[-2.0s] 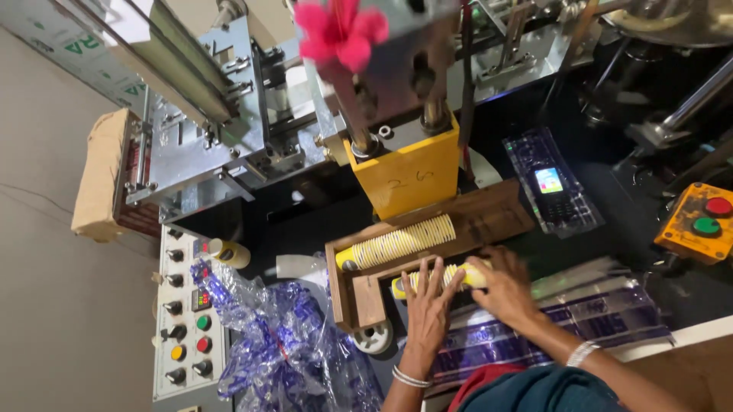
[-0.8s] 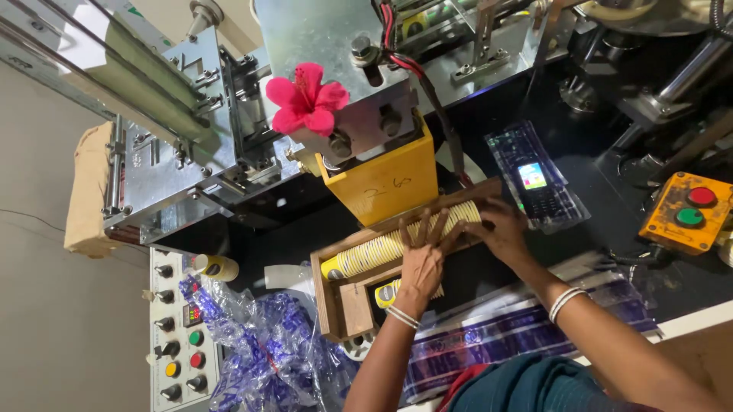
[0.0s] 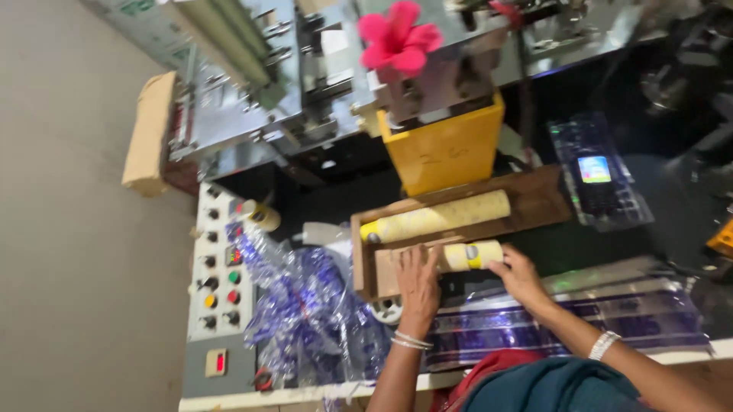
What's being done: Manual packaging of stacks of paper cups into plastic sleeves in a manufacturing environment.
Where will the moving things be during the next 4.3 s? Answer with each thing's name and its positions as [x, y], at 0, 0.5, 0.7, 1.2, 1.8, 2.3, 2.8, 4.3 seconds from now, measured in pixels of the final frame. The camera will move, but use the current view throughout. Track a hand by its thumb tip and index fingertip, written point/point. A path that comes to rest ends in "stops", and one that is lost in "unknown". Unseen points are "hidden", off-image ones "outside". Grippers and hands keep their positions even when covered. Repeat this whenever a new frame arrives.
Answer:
short stack of yellow paper cups: [452, 257] [433, 267] [440, 270] stops
clear plastic sleeve with blue print: hidden hidden hidden [316, 302] [361, 273] [426, 280] [516, 257] [546, 290]
left hand: [431, 270]/[438, 242] [343, 324]/[310, 322] [331, 353]/[328, 350] [327, 334]/[279, 330] [309, 317]/[283, 303] [326, 292]/[327, 290] [388, 289]/[394, 296] [523, 287]/[530, 281]
right hand: [487, 264]/[487, 253] [458, 263]/[463, 243] [379, 308]/[366, 295] [332, 292]/[306, 296] [403, 260]/[407, 262] [513, 260]/[512, 260] [667, 184]/[666, 208] [549, 311]/[556, 263]

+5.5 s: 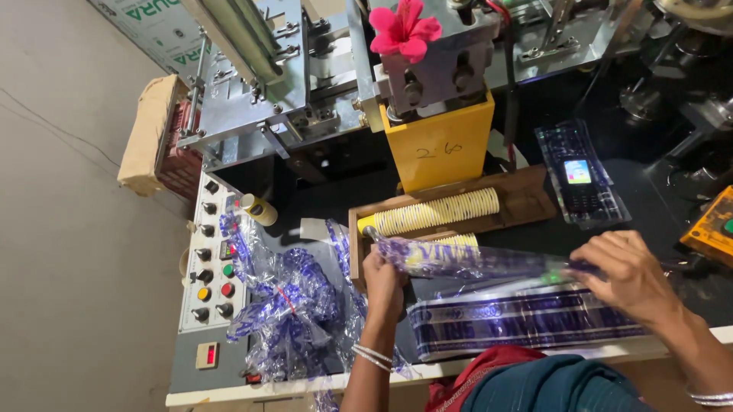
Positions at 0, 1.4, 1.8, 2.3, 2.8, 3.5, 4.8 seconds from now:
long stack of yellow paper cups: [429, 213] [429, 213] [429, 213] [436, 216] [489, 283] [490, 299] [484, 297]
clear plastic sleeve with blue print: [475, 263] [470, 263] [477, 261] [469, 244] [510, 247] [488, 201] [475, 178]
left hand: [399, 255]/[402, 248] [423, 275]/[418, 256] [422, 271]/[411, 249] [392, 236]/[386, 240] [442, 239]/[434, 235] [424, 206]/[424, 206] [420, 198]/[417, 191]
right hand: [577, 273]/[580, 255] [475, 258]/[470, 256] [496, 263]/[478, 253] [493, 229]/[486, 187] [493, 251]/[462, 250] [459, 254]/[453, 218] [462, 255]/[442, 242]

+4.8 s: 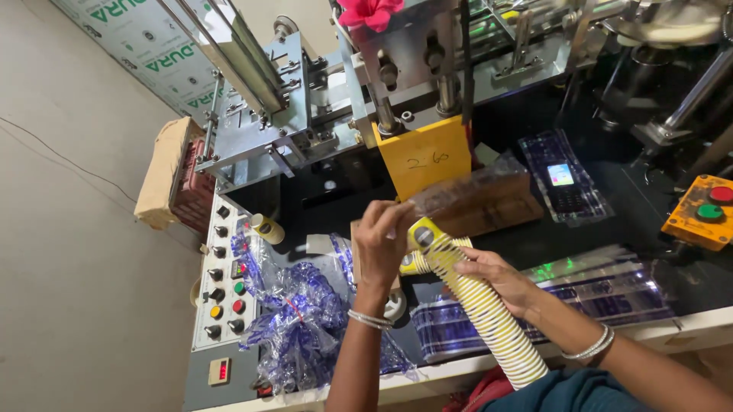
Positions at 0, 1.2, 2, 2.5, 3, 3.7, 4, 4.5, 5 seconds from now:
long stack of yellow paper cups: [479, 303] [480, 303] [483, 307] [493, 303] [552, 249] [566, 292] [614, 315] [662, 57] [567, 285]
clear plastic sleeve with blue print: [464, 192] [487, 205] [492, 195] [481, 175] [551, 250] [560, 283] [602, 305] [656, 92] [565, 280]
left hand: [414, 212]/[412, 206] [424, 228]/[413, 227] [422, 225]/[422, 217] [473, 305]/[484, 298] [599, 311]/[590, 281] [506, 221]/[513, 222] [553, 294]/[556, 272] [592, 264]/[595, 269] [621, 237]/[628, 227]
right hand: [458, 265]/[440, 255] [466, 268]/[444, 247] [456, 274]/[446, 252] [489, 267]/[494, 244] [601, 319]/[604, 306] [632, 267]/[618, 234] [637, 288]/[636, 262] [714, 242]/[727, 225] [625, 226]/[624, 209]

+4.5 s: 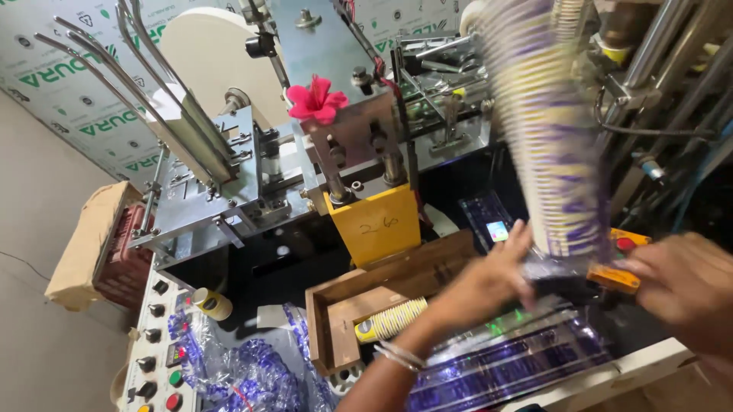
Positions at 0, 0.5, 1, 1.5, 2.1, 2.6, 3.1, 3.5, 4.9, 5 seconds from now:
long stack of yellow paper cups: [547, 132] [507, 323] [515, 302] [491, 343] [392, 369] outside hidden hidden hidden hidden
short stack of yellow paper cups: [392, 320] [392, 320] [392, 320] [392, 320] [392, 320] [366, 287] [372, 299] stops
clear plastic sleeve with blue print: [552, 154] [509, 318] [515, 298] [495, 337] [391, 365] outside hidden hidden hidden hidden
left hand: [530, 301]/[534, 305] [546, 275]/[551, 266] [518, 280]/[500, 272] [493, 288]/[485, 270] [434, 399]/[410, 352] outside outside [297, 411]/[264, 389] [373, 356]/[361, 331] [380, 358]/[372, 336]
right hand: [618, 272]/[623, 257] [547, 266]/[544, 251] [533, 302]/[538, 251] [510, 292]/[503, 279] [384, 292]/[378, 282] [404, 281]/[403, 255] [414, 321]/[420, 281] [465, 307]/[470, 276] unknown

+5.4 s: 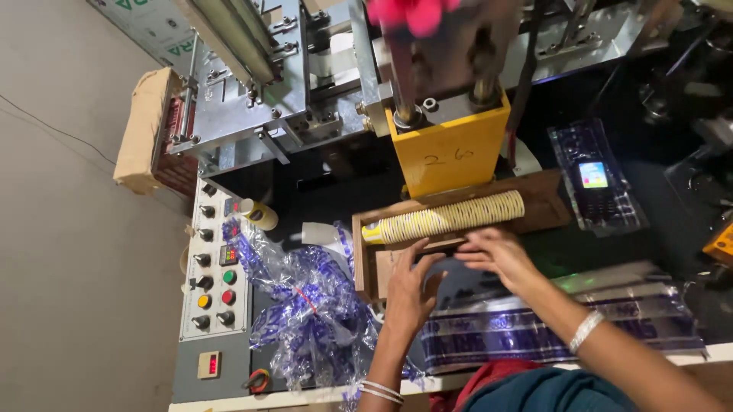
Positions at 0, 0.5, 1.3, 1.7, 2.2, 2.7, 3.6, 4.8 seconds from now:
long stack of yellow paper cups: [452, 216] [437, 216] [433, 230] stops
clear plastic sleeve with blue print: hidden hidden hidden hidden [296, 315] [400, 234] [441, 269] [541, 288]
left hand: [444, 277]/[442, 256] [472, 231]/[493, 203] [465, 291]/[473, 271] [327, 321]/[281, 312] [321, 329]/[297, 308] [313, 318]/[293, 298] [398, 284]/[409, 279] [417, 285]/[415, 274]
right hand: [482, 234]/[480, 229] [522, 214]/[522, 200] [511, 270]/[520, 257] [370, 283]/[365, 275] [324, 322]/[306, 321] [462, 221]/[446, 215] [492, 284]/[488, 251] [655, 253]/[657, 250]

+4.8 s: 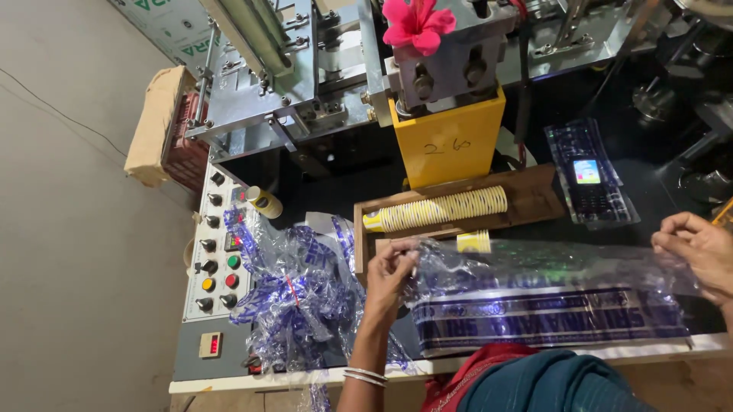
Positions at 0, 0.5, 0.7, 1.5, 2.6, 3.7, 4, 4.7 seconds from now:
long stack of yellow paper cups: [436, 209] [436, 209] [436, 209] [507, 277] [490, 300] [496, 300] [500, 301] [506, 280]
clear plastic sleeve with blue print: [538, 265] [533, 265] [507, 269] [464, 244] [501, 206] [485, 217] [484, 203] [499, 256]
left hand: [419, 255]/[417, 247] [424, 259]/[420, 265] [406, 250]/[401, 254] [432, 214]/[425, 218] [439, 227]/[443, 203] [417, 225]/[414, 206] [425, 199]/[418, 208] [545, 363]/[544, 356]
right hand: [651, 237]/[654, 234] [627, 238]/[633, 236] [603, 224]/[609, 212] [513, 240]/[483, 230] [461, 258]/[436, 248] [467, 257]/[447, 244] [468, 259]/[449, 248] [536, 318]/[525, 308]

